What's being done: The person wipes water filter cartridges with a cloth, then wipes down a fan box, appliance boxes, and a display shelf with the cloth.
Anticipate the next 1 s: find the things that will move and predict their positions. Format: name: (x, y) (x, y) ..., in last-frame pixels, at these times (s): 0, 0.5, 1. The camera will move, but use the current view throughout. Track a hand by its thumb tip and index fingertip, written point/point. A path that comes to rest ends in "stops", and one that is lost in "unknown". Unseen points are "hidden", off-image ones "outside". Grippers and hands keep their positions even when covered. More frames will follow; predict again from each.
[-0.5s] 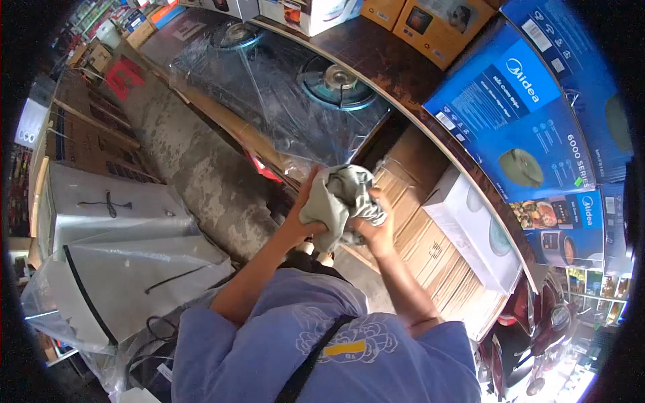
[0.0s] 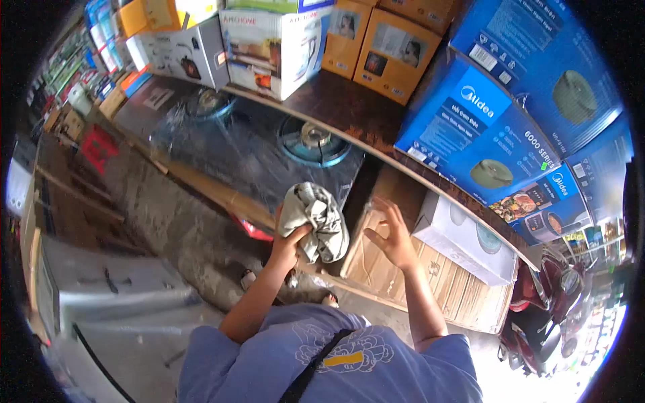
crumpled gray-green cloth: (314, 220) (281, 155) (417, 89)
left hand: (308, 228)/(295, 204) (268, 150)/(276, 139) (417, 87)/(411, 66)
right hand: (365, 233)/(375, 199) (471, 107)/(491, 92) (472, 95)/(494, 81)

